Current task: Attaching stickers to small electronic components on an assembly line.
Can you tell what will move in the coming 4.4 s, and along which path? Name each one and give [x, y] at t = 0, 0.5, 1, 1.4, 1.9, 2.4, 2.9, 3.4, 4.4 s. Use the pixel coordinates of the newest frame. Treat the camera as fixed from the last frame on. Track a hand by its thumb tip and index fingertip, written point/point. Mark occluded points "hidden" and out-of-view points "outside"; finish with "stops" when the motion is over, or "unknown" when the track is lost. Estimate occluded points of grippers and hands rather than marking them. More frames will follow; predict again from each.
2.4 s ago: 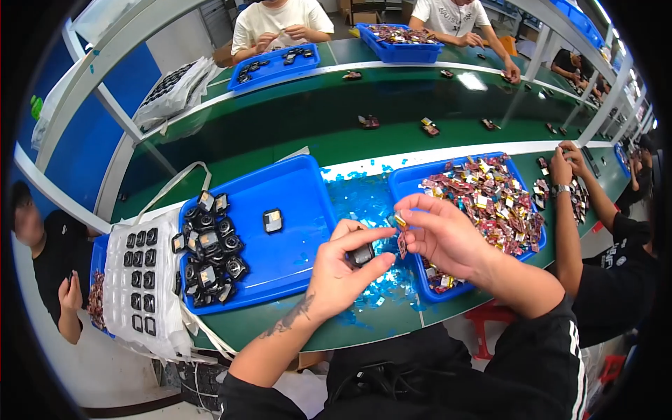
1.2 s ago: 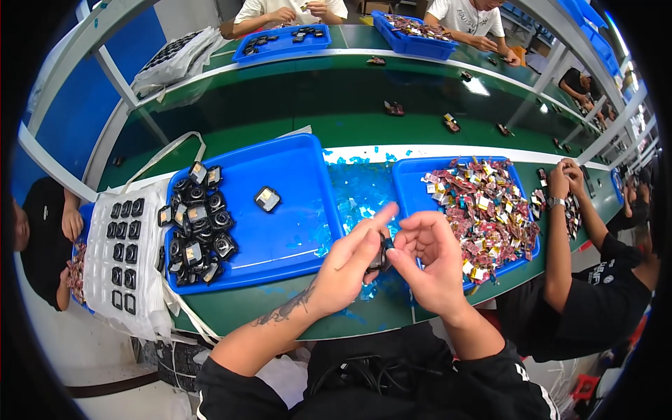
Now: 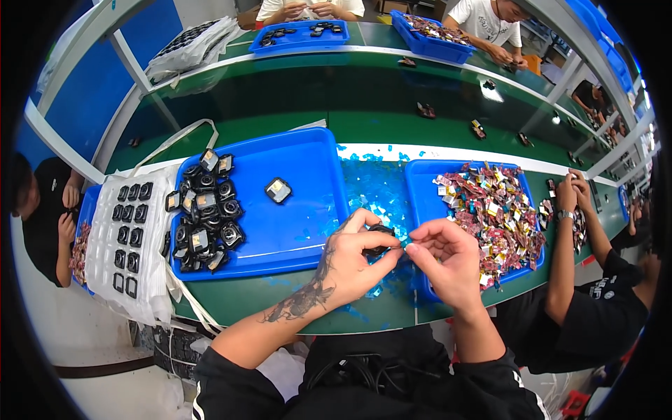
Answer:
black watch casing with screen: [378, 237] [384, 242] [375, 236] [382, 229] [373, 218] [387, 245] [368, 224] [401, 228] [403, 226]
red circuit board with battery: [405, 246] [408, 249] [407, 249] [399, 243] [390, 225] [396, 261] [402, 253] [409, 245] hidden
left hand: [398, 255]/[397, 242] [402, 257]/[402, 247] [396, 249]/[397, 240] [395, 245]/[400, 240] [389, 233]/[393, 230] [391, 259]/[399, 259] [378, 230]/[375, 202] [395, 233]/[404, 211] [390, 248]/[395, 216]
right hand: [410, 246]/[413, 234] [412, 244]/[415, 240] [416, 236]/[419, 232] [410, 236]/[400, 222] [419, 226]/[412, 212] [405, 251]/[390, 239] [439, 232]/[432, 219] [422, 224]/[416, 208] [410, 242]/[411, 234]

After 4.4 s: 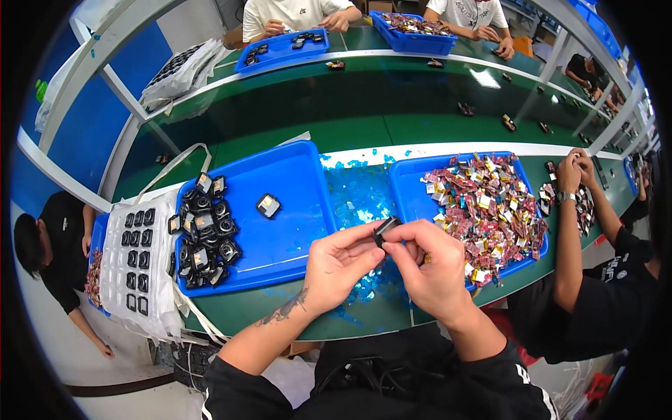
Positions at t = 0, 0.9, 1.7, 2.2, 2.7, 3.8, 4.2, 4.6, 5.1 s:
black watch casing with screen: [385, 230] [387, 236] [380, 244] [382, 240] [386, 237] [344, 222] [376, 132] [389, 122] [389, 122]
red circuit board with battery: hidden hidden [393, 262] [384, 259] [391, 249] [354, 231] [370, 134] [386, 122] [386, 122]
black watch casing with screen: [268, 206] [268, 206] [268, 206] [268, 206] [268, 206] [268, 206] [280, 215] [306, 204] [326, 211]
left hand: [375, 252]/[379, 220] [378, 256]/[384, 227] [382, 259]/[392, 243] [391, 263]/[392, 251] [387, 258]/[391, 236] [365, 226]/[349, 184] [284, 217]/[272, 206] [309, 200]/[310, 192] [328, 207]/[331, 188]
right hand: [393, 246]/[393, 238] [391, 246]/[403, 244] [407, 256]/[406, 248] [400, 259]/[406, 247] [401, 251]/[408, 249] [401, 221]/[404, 194] [375, 141]/[388, 124] [426, 149]/[425, 147] [460, 190]/[458, 184]

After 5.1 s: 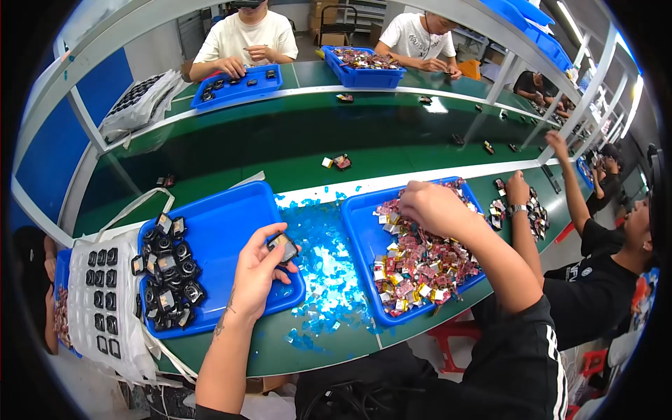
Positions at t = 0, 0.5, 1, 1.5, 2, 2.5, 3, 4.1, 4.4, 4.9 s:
black watch casing with screen: [282, 248] [308, 248] [308, 258] [296, 259] [310, 264] [311, 265] [307, 268] [316, 256] [328, 254] [330, 259]
red circuit board with battery: [404, 211] [361, 273] [347, 266] [335, 278] [342, 277] [346, 282] [344, 282] [333, 277] [335, 274] [335, 288]
left hand: [284, 243]/[285, 225] [337, 273]/[338, 253] [335, 270]/[340, 266] [331, 275]/[332, 268] [340, 284]/[336, 278] [340, 289]/[335, 286] [339, 287]/[335, 282] [319, 269]/[317, 232] [326, 273]/[326, 238] [328, 281]/[330, 245]
right hand: [409, 217]/[407, 212] [374, 260]/[370, 259] [343, 277]/[345, 248] [388, 232]/[391, 220] [353, 268]/[355, 268] [348, 270]/[348, 279] [347, 268]/[350, 280] [339, 269]/[333, 260] [337, 266]/[341, 262] [335, 275]/[339, 269]

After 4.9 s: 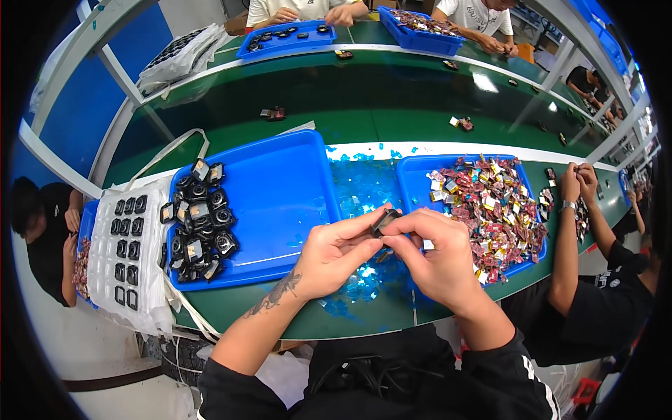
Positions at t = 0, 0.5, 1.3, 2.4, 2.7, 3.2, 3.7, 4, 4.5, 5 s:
black watch casing with screen: [384, 222] [384, 224] [378, 218] [387, 228] [388, 230] [383, 231] [387, 230] [391, 200] [402, 121] [414, 122]
red circuit board with battery: [384, 254] [388, 251] [393, 246] [388, 243] [389, 245] [390, 246] [393, 245] [397, 216] [399, 120] [412, 119]
black watch casing with screen: hidden hidden hidden hidden hidden hidden hidden hidden [176, 215] [338, 184]
left hand: [377, 246]/[384, 206] [377, 245]/[386, 209] [379, 243]/[389, 218] [386, 248]/[393, 227] [384, 246]/[396, 218] [386, 247]/[394, 220] [384, 245]/[380, 209] [376, 230]/[359, 184] [198, 227]/[190, 205] [339, 182]/[338, 164]
right hand: [388, 240]/[392, 234] [394, 236]/[402, 237] [398, 241]/[400, 236] [400, 243]/[406, 221] [402, 238]/[413, 215] [396, 235]/[406, 213] [400, 239]/[406, 209] [410, 205]/[403, 174] [411, 120]/[421, 110] [417, 204]/[417, 192]

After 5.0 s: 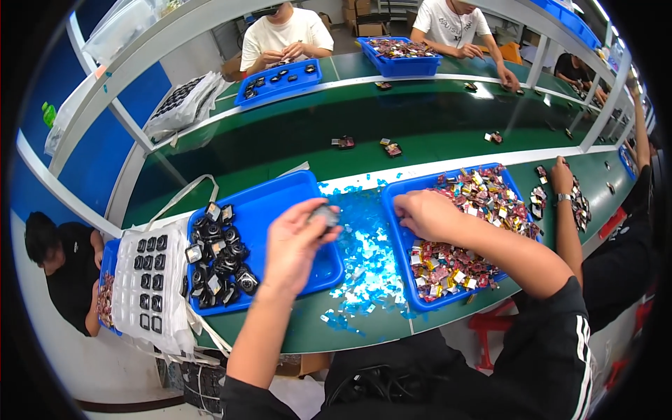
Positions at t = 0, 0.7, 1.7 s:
black watch casing with screen: [324, 217] [364, 253] [348, 262]
red circuit board with battery: [405, 218] [385, 251] hidden
left hand: [325, 215]/[324, 200] [383, 267]/[383, 257] [348, 266]/[349, 242]
right hand: [404, 225]/[404, 214] [385, 250]/[389, 244] [376, 276]/[378, 272]

